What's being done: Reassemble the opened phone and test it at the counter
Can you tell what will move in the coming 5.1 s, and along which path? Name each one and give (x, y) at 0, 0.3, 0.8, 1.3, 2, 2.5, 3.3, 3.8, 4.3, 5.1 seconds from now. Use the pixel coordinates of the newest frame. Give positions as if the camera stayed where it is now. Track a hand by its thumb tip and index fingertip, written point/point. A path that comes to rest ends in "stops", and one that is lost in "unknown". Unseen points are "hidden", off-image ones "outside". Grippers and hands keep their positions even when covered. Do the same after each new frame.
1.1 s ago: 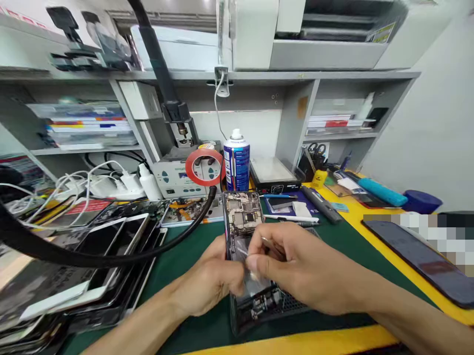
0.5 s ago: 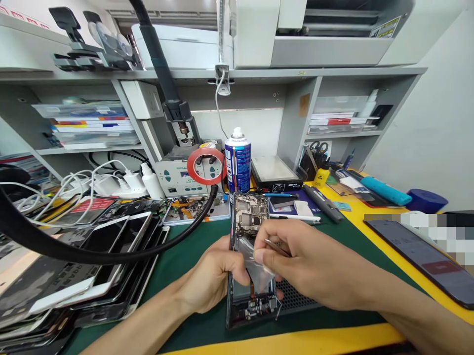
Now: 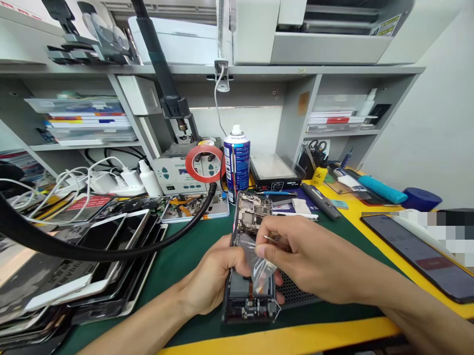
opened smartphone: (250, 256) (250, 255) (248, 255) (246, 255) (244, 255) (242, 256) (241, 243) (234, 244) (236, 248) (230, 246)
metal tweezers: (277, 242) (280, 237) (283, 236) (287, 238) hidden hidden hidden hidden hidden (294, 237)
clear plastic film: (259, 268) (258, 265) (256, 263) (253, 260) (252, 261) (251, 261) (249, 249) (246, 249) (246, 250) (245, 246)
left hand: (250, 272)/(275, 260) (246, 268)/(267, 235) (246, 266)/(269, 235) (241, 266)/(263, 244) (236, 270)/(249, 245) (232, 268)/(259, 236) (242, 242)/(263, 228) (228, 250)/(252, 224) (226, 248)/(252, 221) (216, 242)/(254, 226)
right hand: (260, 249)/(270, 260) (257, 248)/(268, 261) (256, 251)/(267, 260) (256, 252)/(265, 260) (257, 261)/(272, 265) (254, 249)/(270, 261) (252, 239)/(263, 249) (255, 243)/(261, 255) (254, 238)/(264, 255) (255, 231)/(268, 249)

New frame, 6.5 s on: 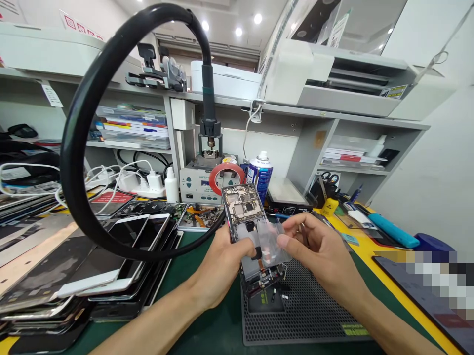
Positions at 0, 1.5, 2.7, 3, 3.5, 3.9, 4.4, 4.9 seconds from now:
opened smartphone: (252, 237) (254, 243) (243, 237) (249, 238) (248, 239) (244, 235) (238, 225) (229, 223)
metal tweezers: (305, 235) (300, 238) (285, 240) (291, 234) (290, 238) (304, 230) (283, 229) (333, 219)
clear plastic film: (271, 244) (269, 249) (263, 243) (264, 246) (264, 249) (263, 243) (247, 231) (237, 227)
left hand: (257, 250)/(257, 238) (269, 244)/(267, 238) (257, 224)/(255, 218) (266, 238)/(263, 227) (265, 231)/(261, 220) (254, 223)/(253, 219) (224, 196)/(257, 210) (221, 198)/(246, 209)
right hand: (280, 234)/(285, 233) (274, 236)/(270, 225) (264, 250)/(268, 250) (266, 237)/(273, 245) (264, 235)/(268, 238) (293, 207)/(288, 226) (274, 225)/(280, 249) (309, 214)/(303, 219)

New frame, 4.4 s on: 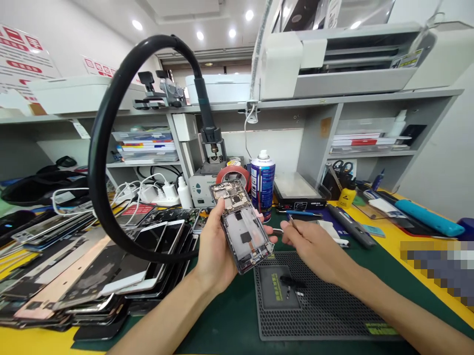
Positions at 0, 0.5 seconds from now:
opened smartphone: (241, 226) (232, 224)
metal tweezers: (290, 226) (335, 212)
clear plastic film: (250, 231) (241, 228)
left hand: (226, 200)/(258, 210) (223, 201)/(247, 210)
right hand: (280, 222)/(289, 246) (309, 209)/(307, 215)

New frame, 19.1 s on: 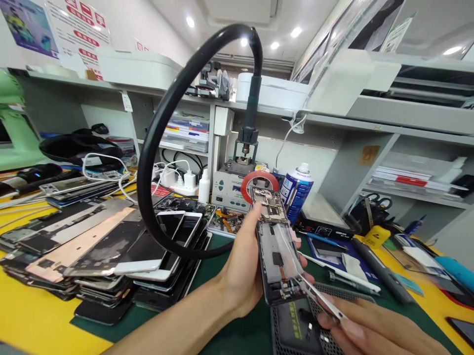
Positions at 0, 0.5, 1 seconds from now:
opened smartphone: (276, 245) (278, 223) (280, 240)
left hand: (256, 204)/(300, 241) (292, 232)/(273, 214) (262, 202)/(309, 247)

